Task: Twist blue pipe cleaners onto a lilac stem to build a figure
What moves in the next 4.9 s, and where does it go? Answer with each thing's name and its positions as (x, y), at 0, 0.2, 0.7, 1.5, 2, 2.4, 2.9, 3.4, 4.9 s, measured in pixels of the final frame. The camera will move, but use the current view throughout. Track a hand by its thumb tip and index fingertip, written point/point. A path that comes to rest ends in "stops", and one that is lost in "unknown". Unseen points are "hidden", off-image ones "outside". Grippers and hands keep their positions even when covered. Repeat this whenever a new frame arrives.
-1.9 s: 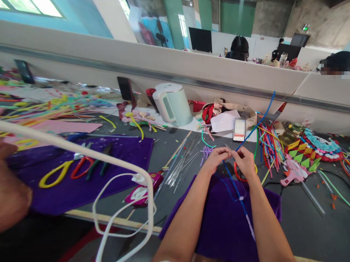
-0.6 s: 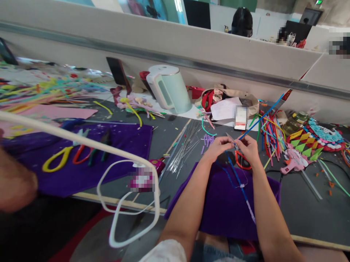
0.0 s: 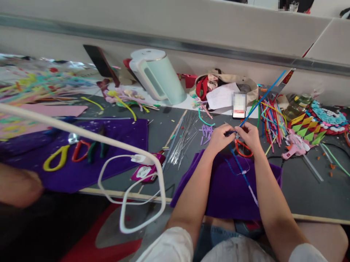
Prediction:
blue pipe cleaner figure with lilac stem: (234, 133) (236, 132) (235, 134) (254, 132) (240, 130) (234, 123) (236, 126) stops
left hand: (235, 134)/(235, 135) (236, 134)/(239, 133) (235, 134)/(237, 133) (242, 136)/(245, 138) (238, 130)/(239, 130) (230, 124)/(231, 121) (235, 130)/(235, 126) (233, 129)/(233, 127) (236, 130)/(236, 130)
right hand: (236, 127)/(241, 133) (237, 127)/(242, 133) (238, 128)/(239, 132) (269, 115)/(269, 119) (267, 122)/(267, 123) (244, 127)/(242, 126) (242, 127)/(239, 128) (240, 126)/(238, 129) (241, 126)/(240, 125)

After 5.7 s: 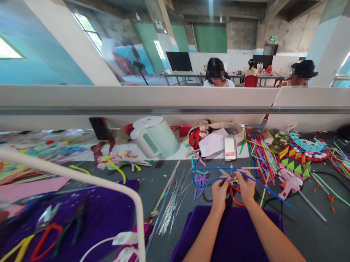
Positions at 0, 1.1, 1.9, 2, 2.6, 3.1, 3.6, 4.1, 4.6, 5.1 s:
right hand: (238, 173)/(237, 171) (236, 171)/(235, 174) (235, 172)/(233, 174) (235, 172)/(233, 174) (233, 177)/(232, 178) (232, 177)/(230, 180) (235, 177)/(233, 179) (234, 177)/(233, 179) (232, 176)/(232, 176) (234, 174)/(237, 176)

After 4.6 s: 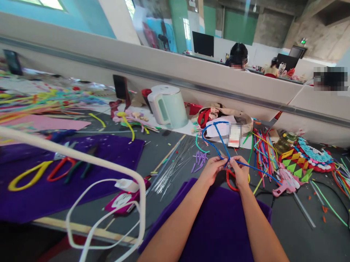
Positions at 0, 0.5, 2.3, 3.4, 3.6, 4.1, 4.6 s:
right hand: (232, 160)/(232, 161) (235, 159)/(236, 162) (227, 164)/(227, 167) (227, 163)/(227, 166) (228, 164)/(227, 166) (225, 165)/(225, 168) (234, 158)/(235, 163)

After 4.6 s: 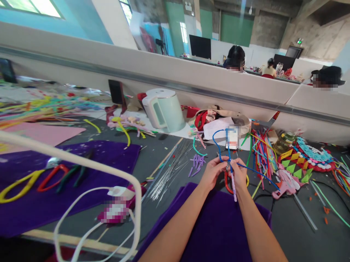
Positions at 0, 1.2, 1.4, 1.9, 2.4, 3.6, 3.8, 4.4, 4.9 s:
left hand: (228, 163)/(228, 159) (226, 164)/(227, 164) (227, 165)/(228, 163) (230, 167)/(228, 164) (228, 169)/(226, 167) (223, 164)/(221, 165) (223, 165)/(223, 162) (228, 164)/(227, 159) (227, 164)/(227, 161)
right hand: (232, 161)/(233, 166) (231, 162)/(232, 166) (232, 161)/(234, 165) (231, 162)/(233, 166) (231, 162)/(233, 168) (224, 167)/(225, 170) (224, 167)/(225, 170) (232, 162)/(232, 166) (232, 161)/(232, 166)

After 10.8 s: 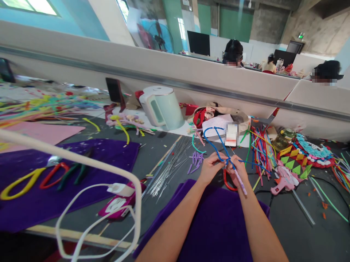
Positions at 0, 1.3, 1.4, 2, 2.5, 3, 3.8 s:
left hand: (227, 163)/(228, 160) (223, 160)/(220, 158) (224, 159)/(221, 158) (227, 160)/(227, 155) (226, 159)/(226, 157) (226, 160)/(226, 158) (225, 159)/(225, 161)

